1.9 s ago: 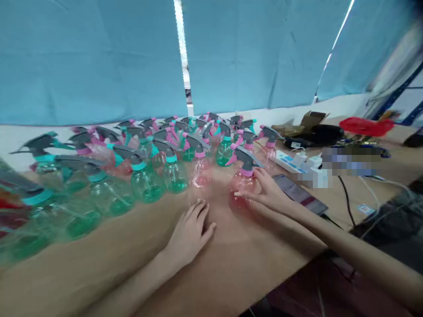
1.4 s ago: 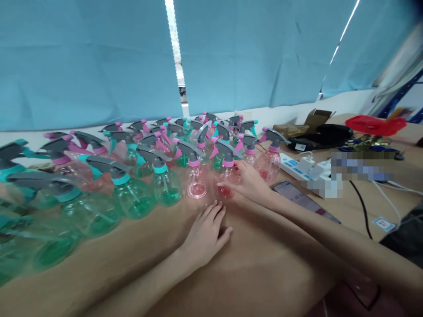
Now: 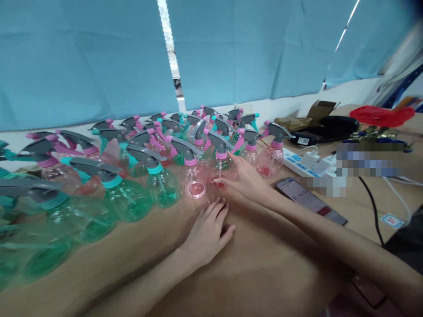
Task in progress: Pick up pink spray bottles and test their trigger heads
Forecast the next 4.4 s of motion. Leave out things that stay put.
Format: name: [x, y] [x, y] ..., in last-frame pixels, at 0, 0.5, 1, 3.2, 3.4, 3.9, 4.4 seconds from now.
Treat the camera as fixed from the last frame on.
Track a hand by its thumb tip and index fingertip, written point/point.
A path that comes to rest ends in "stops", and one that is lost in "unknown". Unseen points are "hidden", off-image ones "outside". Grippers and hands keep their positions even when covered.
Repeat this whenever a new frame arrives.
pink spray bottle with grey trigger head: [249, 154] [249, 154] [256, 159] [213, 228] [211, 228] [214, 227] hidden
left hand: [233, 226]/[230, 206] [231, 224]/[229, 205] [230, 223]/[229, 204] [214, 262]/[210, 228] [214, 261]/[211, 227] [215, 261]/[213, 227] [215, 262]/[214, 229]
right hand: [218, 180]/[225, 155] [252, 159]/[258, 153] [243, 162]/[255, 154] [222, 203]/[226, 208] [222, 200]/[222, 207] [224, 204]/[222, 208] unknown

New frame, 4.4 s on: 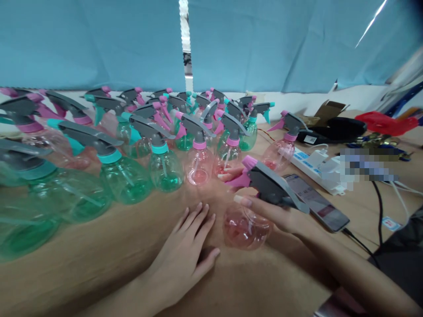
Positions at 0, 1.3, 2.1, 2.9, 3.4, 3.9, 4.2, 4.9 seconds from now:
left hand: [217, 250]/[217, 218] [230, 253]/[221, 206] [224, 242]/[220, 207] [226, 243]/[221, 210] stops

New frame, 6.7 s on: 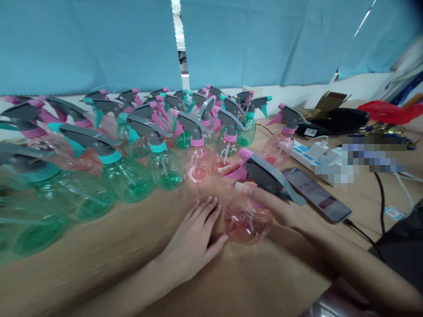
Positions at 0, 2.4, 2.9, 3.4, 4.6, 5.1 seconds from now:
right hand: [238, 191]/[224, 178] [240, 200]/[219, 194] [239, 197]/[224, 198] [241, 197]/[220, 188] [241, 196]/[224, 191] unknown

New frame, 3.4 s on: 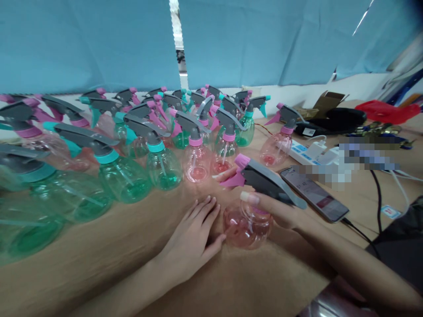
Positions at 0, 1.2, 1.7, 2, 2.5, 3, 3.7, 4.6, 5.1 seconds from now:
pink spray bottle with grey trigger head: [251, 209] [251, 208] [253, 210] [254, 211] [251, 211] [257, 216] [263, 154] [251, 143] [251, 143]
left hand: [223, 236]/[220, 208] [223, 235]/[221, 209] [223, 235]/[221, 208] [223, 235]/[220, 208] [221, 234]/[221, 208] [221, 229]/[222, 207] [230, 216]/[228, 196] [236, 207]/[236, 190] [263, 192]/[262, 180]

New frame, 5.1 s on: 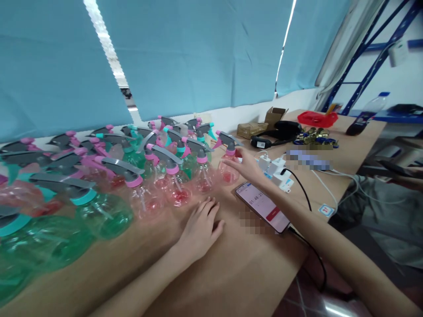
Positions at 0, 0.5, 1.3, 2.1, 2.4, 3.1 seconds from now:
pink spray bottle with grey trigger head: [229, 163] [239, 166] outside [108, 304] [112, 298] [117, 294]
left hand: [220, 221]/[220, 206] [220, 222]/[219, 205] outside/[133, 281] outside/[130, 274] outside/[129, 276] outside/[128, 276]
right hand: [224, 159]/[228, 152] [237, 160]/[240, 154] outside [73, 298]/[59, 291] [75, 291]/[79, 273] [81, 283]/[98, 275]

